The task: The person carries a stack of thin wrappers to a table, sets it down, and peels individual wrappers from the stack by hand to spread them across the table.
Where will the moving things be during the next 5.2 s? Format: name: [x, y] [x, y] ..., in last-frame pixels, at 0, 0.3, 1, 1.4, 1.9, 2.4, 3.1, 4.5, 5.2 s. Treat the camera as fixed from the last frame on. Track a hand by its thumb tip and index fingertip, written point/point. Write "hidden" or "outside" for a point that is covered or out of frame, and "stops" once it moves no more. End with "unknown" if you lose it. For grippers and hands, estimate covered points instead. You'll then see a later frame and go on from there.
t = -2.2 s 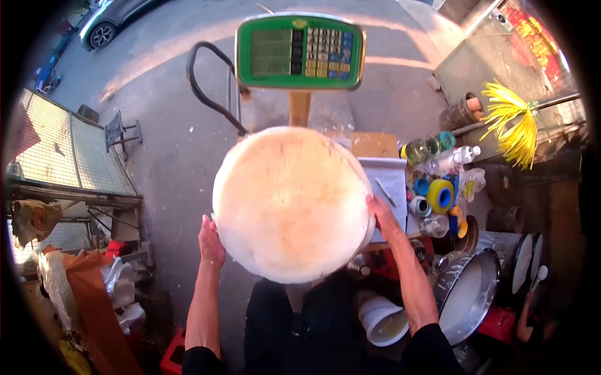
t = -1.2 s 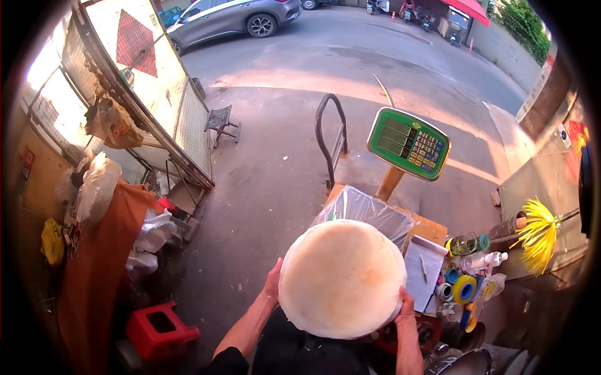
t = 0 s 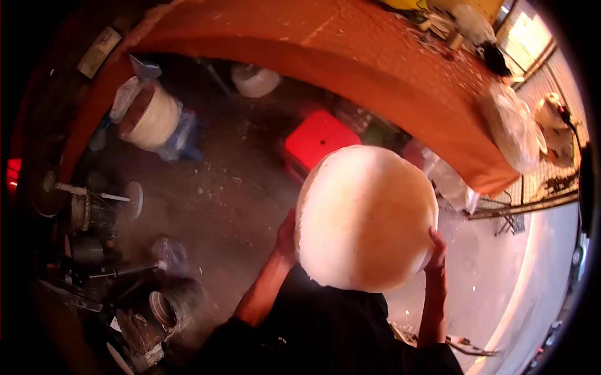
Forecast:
stack of thin round wrappers: [366, 218] [291, 169] [221, 60] [228, 18] [238, 14] stops
left hand: [292, 206]/[316, 202] [216, 179]/[235, 170] [170, 62]/[183, 59] [192, 11]/[202, 11] [204, 2]/[205, 4] [217, 18]/[222, 10] [221, 17]/[227, 7] [222, 11]/[231, 3] outside
right hand: [436, 227]/[420, 218] [342, 135]/[333, 140] [239, 16]/[243, 29] outside [265, 1]/[266, 10] [236, 8]/[237, 10] [234, 3]/[233, 9] outside/[228, 2] [236, 12]/[243, 14]

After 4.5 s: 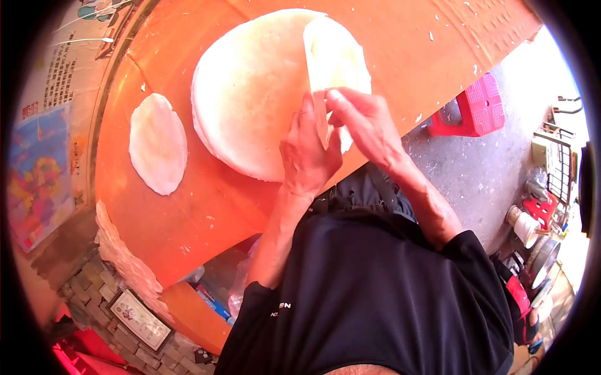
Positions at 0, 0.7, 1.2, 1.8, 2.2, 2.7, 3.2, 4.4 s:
thin round wrapper: [268, 92] [110, 167] [140, 191] stops
thin round wrapper: hidden hidden [283, 95] [265, 95] [264, 97] [147, 124] [127, 100] [127, 100]
thin round wrapper: hidden hidden hidden hidden hidden hidden [233, 97] [131, 126]
left hand: [336, 130]/[315, 95] [79, 201]/[69, 192] [241, 171]/[220, 149] [313, 104]/[302, 79] [296, 103]/[294, 87] [74, 134]/[70, 117] [212, 94]/[194, 76] [242, 102]/[230, 86]
right hand: [332, 97]/[323, 102] [361, 96]/[365, 84] [359, 91]/[363, 90] [341, 90]/[336, 82] [334, 91]/[327, 83] [345, 96]/[346, 82] [322, 103]/[324, 81] [362, 73]/[352, 76]

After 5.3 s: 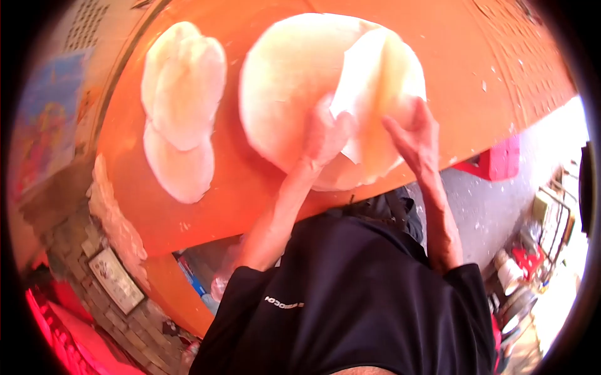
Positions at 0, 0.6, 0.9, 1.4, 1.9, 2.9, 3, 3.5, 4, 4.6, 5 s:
thin round wrapper: [319, 96] [126, 129] [193, 144] stops
thin round wrapper: hidden hidden [331, 97] [317, 99] [312, 89] [144, 121] stops
thin round wrapper: hidden hidden hidden hidden hidden [311, 98] [313, 99] [150, 128] [153, 193] stops
thin round wrapper: hidden hidden hidden hidden hidden hidden hidden hidden [311, 106] [254, 131] [133, 150]
left hand: [343, 114]/[346, 99] [82, 182]/[73, 170] [261, 159]/[241, 134] [355, 127]/[355, 105] [267, 106]/[267, 88] [366, 110]/[354, 85] [354, 106]/[346, 89] [93, 168]/[88, 160] [194, 161]/[182, 150] [312, 149]/[296, 116] [87, 202]/[79, 195]
right hand: [389, 118]/[400, 107] [395, 119]/[400, 102] [388, 115]/[388, 105] [391, 117]/[391, 109] [398, 131]/[400, 114] [363, 122]/[360, 100] [371, 124]/[364, 104] [419, 130]/[420, 121] [395, 129]/[390, 123] [372, 108]/[320, 110] [429, 117]/[419, 111]

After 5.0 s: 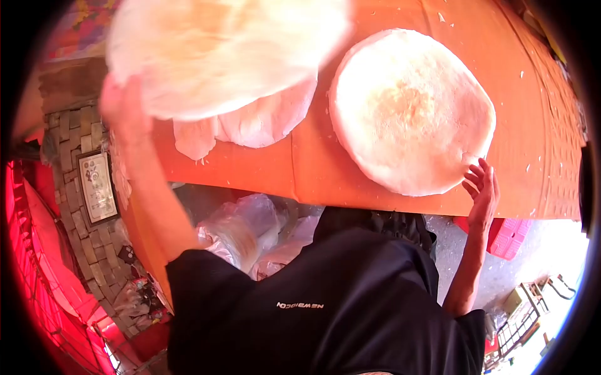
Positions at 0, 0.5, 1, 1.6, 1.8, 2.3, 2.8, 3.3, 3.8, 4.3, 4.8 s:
thin round wrapper: [225, 47] [242, 107] stops
thin round wrapper: hidden [411, 112] [399, 103] [398, 103] [396, 102] [294, 14] outside stops
thin round wrapper: hidden hidden hidden hidden hidden hidden [416, 107] [415, 95] outside outside outside
left hand: [136, 72]/[131, 61] [310, 153]/[299, 124] [446, 170]/[455, 138] [445, 164]/[448, 145] [436, 150]/[440, 136] outside [404, 46]/[399, 24] [423, 103]/[426, 99] outside [253, 3]/outside [271, 8]/[264, 4]
right hand: [488, 168]/[480, 159] [488, 171]/[479, 169] [470, 155]/[469, 150] [461, 157]/[461, 154] [456, 159]/[459, 156] [460, 165]/[462, 155] [460, 161]/[464, 149] [464, 162]/[465, 149] [472, 171]/[475, 164] [473, 174]/[473, 170] [475, 173]/[470, 172]

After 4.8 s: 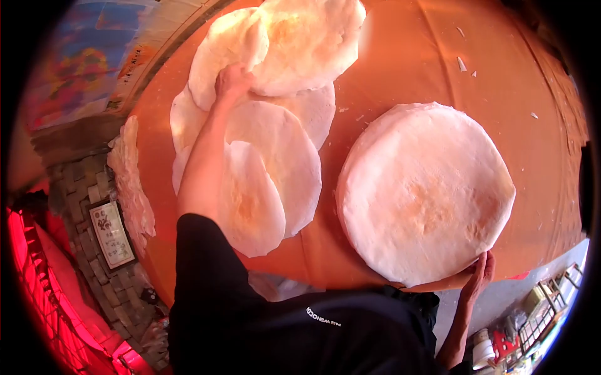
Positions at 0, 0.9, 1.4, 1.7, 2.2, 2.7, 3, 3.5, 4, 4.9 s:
thin round wrapper: [228, 56] [340, 112] [340, 112] [340, 112] [340, 112] [340, 112] hidden hidden hidden hidden
thin round wrapper: hidden [168, 46] [217, 63] stops
thin round wrapper: hidden hidden hidden [489, 286] [508, 350] [499, 335] [467, 328] [192, 238] [363, 364] [363, 364]
thin round wrapper: hidden hidden hidden hidden hidden hidden hidden hidden [426, 205] [419, 188]
left hand: [251, 73]/[243, 66] [146, 48]/[145, 50] [282, 122]/[277, 104] [456, 276]/[464, 251] [485, 261]/[481, 230] [461, 255]/[469, 241] [450, 239]/[448, 227] [136, 318]/[109, 295] [402, 279]/[392, 247] [453, 235]/[456, 227]
right hand: [485, 253]/[481, 248] [488, 255]/[483, 251] [483, 255]/[483, 250] [491, 266]/[489, 258] [482, 275]/[473, 265] [472, 266]/[493, 254] [466, 262]/[489, 250] [463, 259]/[487, 246] [466, 266]/[470, 267] [488, 239]/[495, 237]

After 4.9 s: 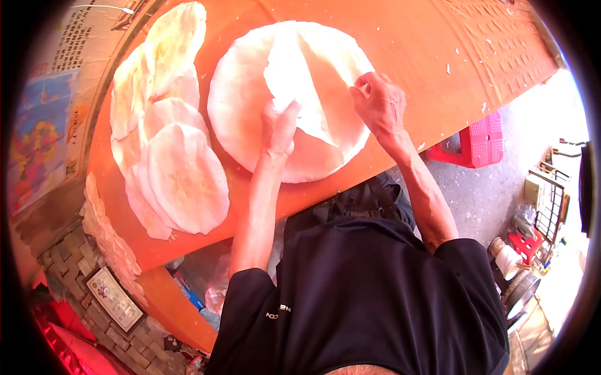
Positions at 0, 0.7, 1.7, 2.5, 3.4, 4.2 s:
thin round wrapper: [282, 96] [203, 115] [190, 20] stops
thin round wrapper: hidden hidden [271, 82] [283, 80] [289, 81] [127, 142]
left hand: [299, 99]/[302, 93] [170, 110]/[164, 90] [321, 77]/[320, 72] [328, 84]/[330, 80] [326, 84]/[333, 80] [83, 149]/[79, 137]
right hand: [356, 90]/[362, 84] [364, 107]/[372, 88] [338, 88]/[336, 90] [348, 89]/[347, 89] [344, 104]/[353, 94] [355, 103]/[360, 89]

